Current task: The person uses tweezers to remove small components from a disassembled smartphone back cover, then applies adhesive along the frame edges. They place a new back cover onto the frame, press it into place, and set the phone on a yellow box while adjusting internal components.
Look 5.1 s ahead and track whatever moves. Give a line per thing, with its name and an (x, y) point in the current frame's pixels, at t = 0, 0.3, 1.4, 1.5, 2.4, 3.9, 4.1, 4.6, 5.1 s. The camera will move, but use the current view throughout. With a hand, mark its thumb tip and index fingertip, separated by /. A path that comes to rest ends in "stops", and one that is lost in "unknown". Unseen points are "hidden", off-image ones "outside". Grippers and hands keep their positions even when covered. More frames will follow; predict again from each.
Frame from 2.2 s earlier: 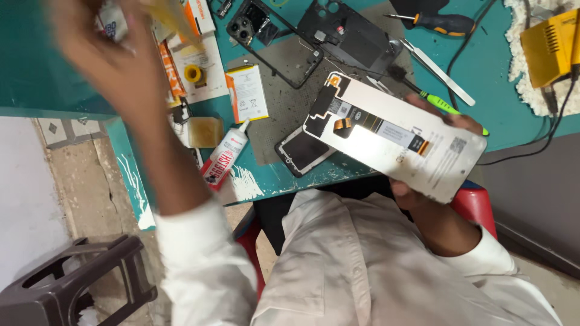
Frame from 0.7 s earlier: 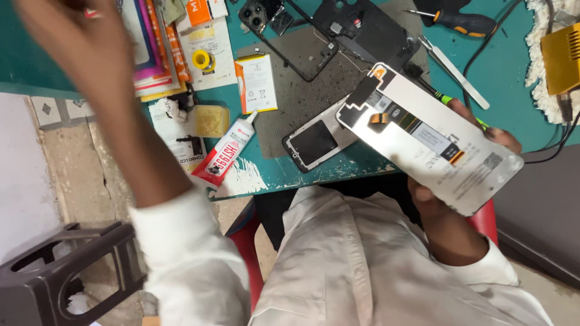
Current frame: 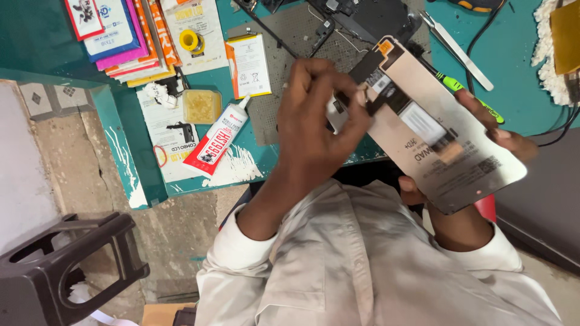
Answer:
phone display panel with flex cable: (437, 125) (436, 126) (455, 115) (456, 115) (456, 101) (487, 83) (487, 92) (494, 104) (496, 102)
phone chassis with circuit board: (337, 113) (337, 113) (337, 113) (337, 113) (337, 113) (305, 118) (337, 102) (369, 102) (361, 112)
left hand: (358, 93)/(349, 87) (368, 112)/(357, 80) (374, 113)/(362, 102) (370, 115)/(363, 107) (342, 137)/(296, 93) (290, 122)/(263, 50) (345, 113)/(293, 32) (373, 110)/(315, 27) (341, 97)/(337, 37)
right hand: (410, 173)/(495, 115) (427, 166)/(535, 105) (409, 114)/(420, 104) (418, 112)/(427, 104) (405, 106)/(432, 98) (463, 114)/(524, 28) (465, 125)/(530, 22) (481, 150)/(518, 43) (480, 147)/(513, 34)

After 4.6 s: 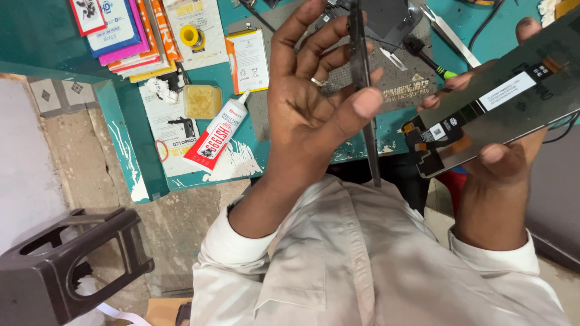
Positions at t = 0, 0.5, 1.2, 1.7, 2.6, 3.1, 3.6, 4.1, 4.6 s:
phone display panel with flex cable: (498, 98) (501, 96) (496, 91) (493, 83) (451, 109) (481, 88) (403, 87) (379, 93) (386, 72)
phone chassis with circuit board: (364, 91) (357, 102) (311, 108) (313, 105) (433, 105) (351, 92) (333, 87) (324, 85) (333, 82)
left hand: (372, 102)/(313, 19) (339, 89)/(337, 30) (250, 68)/(327, 53) (262, 67)/(328, 53) (433, 128)/(437, 92) (322, 45)/(372, 34) (305, 42)/(324, 26) (292, 43)/(313, 28) (293, 45)/(312, 32)
right hand: (484, 144)/(524, 35) (483, 142)/(519, 26) (506, 139)/(488, 35) (505, 124)/(475, 37) (487, 143)/(435, 105) (466, 144)/(452, 71) (399, 152)/(421, 41) (393, 151)/(406, 31) (389, 112)/(415, 6)

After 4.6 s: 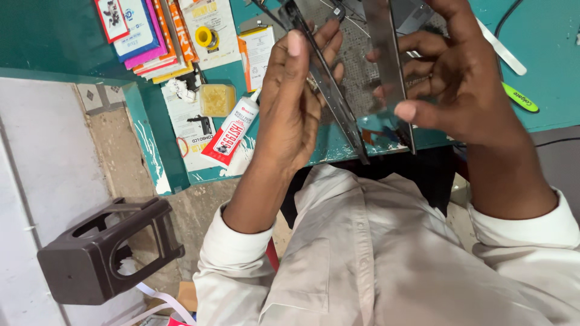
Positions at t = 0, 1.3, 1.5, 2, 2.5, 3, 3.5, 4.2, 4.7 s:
phone display panel with flex cable: (390, 68) (347, 87) (348, 82) (315, 92) (315, 96) (320, 98) (318, 98) (312, 96) (312, 99)
phone chassis with circuit board: (326, 81) (336, 94) (332, 96) (304, 118) (307, 121) (314, 125) (311, 125) (307, 124) (307, 127)
left hand: (290, 45)/(314, 28) (350, 75)/(313, 39) (350, 81)/(308, 43) (317, 98)/(297, 50) (320, 101)/(296, 53) (331, 109)/(304, 59) (327, 107)/(304, 60) (324, 109)/(291, 59) (323, 111)/(289, 61)
right hand: (393, 110)/outside (366, 120)/(351, 40) (368, 111)/(351, 41) (378, 168)/(368, 130) (374, 159)/(345, 140) (381, 159)/(363, 145) (379, 167)/(365, 156) (387, 169)/(356, 145) (377, 164)/(357, 147)

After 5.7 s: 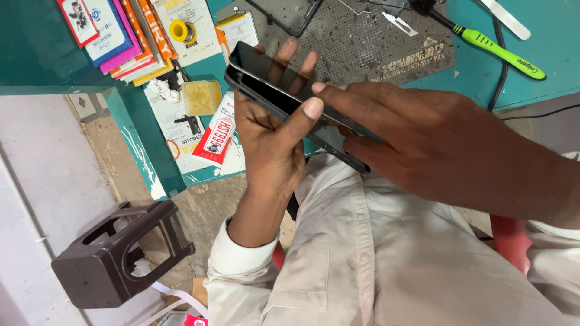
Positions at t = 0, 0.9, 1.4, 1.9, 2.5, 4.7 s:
phone display panel with flex cable: (299, 91) (306, 92) (294, 94) (316, 107) hidden hidden
phone chassis with circuit board: (297, 120) (297, 110) (292, 112) (313, 110) (342, 121) (540, 28)
left hand: (316, 105)/(262, 51) (317, 111)/(263, 41) (319, 114)/(270, 33) (223, 91)/(242, 31) (284, 135)/(282, 120) (167, 63)/(145, 51)
right hand: (377, 143)/(353, 129) (366, 162)/(341, 118) (362, 174)/(332, 132) (347, 175)/(339, 129) (400, 106)/(393, 84) outside

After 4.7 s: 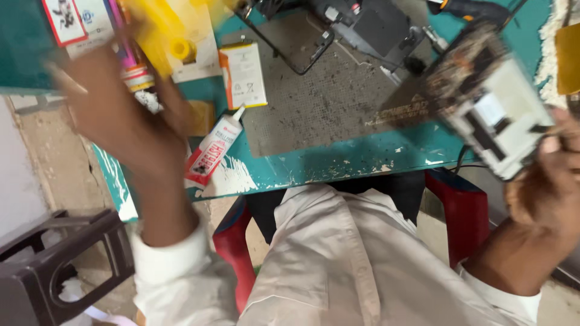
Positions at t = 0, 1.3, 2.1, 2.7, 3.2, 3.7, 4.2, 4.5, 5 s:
phone chassis with circuit board: (489, 101) (326, 120) (317, 120) (313, 119) (318, 116) stops
flat yellow box: (172, 32) (327, 113) (322, 113) stops
left hand: (192, 93)/(177, 83) (302, 156)/(280, 100) (350, 137)/(349, 101) (345, 135)/(344, 100) (323, 146)/(305, 106) (295, 149)/(266, 115) (296, 148)/(262, 114) stops
right hand: (545, 141)/(542, 124) (362, 151)/(368, 69) (367, 122)/(362, 98) (369, 125)/(361, 95) (380, 106)/(375, 94) (308, 136)/(299, 124) (308, 141)/(300, 126) (313, 133)/(305, 119) (313, 133)/(302, 121)

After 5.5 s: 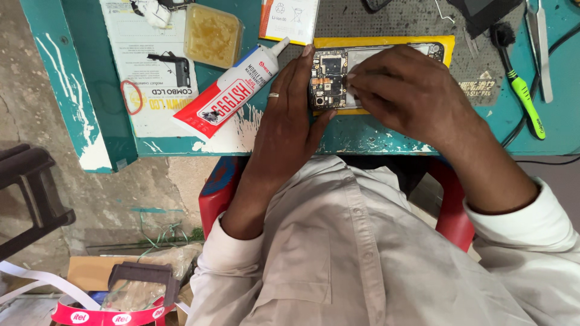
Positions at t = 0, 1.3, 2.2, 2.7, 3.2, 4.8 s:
left hand: (334, 111)/(306, 56) (335, 112)/(308, 58) (327, 110)/(312, 56) (333, 121)/(334, 82) (357, 122)/(336, 73) outside
right hand: (362, 98)/(359, 83) (368, 108)/(348, 84) (356, 114)/(353, 94) (400, 128)/(407, 120) (412, 142)/(423, 128) outside

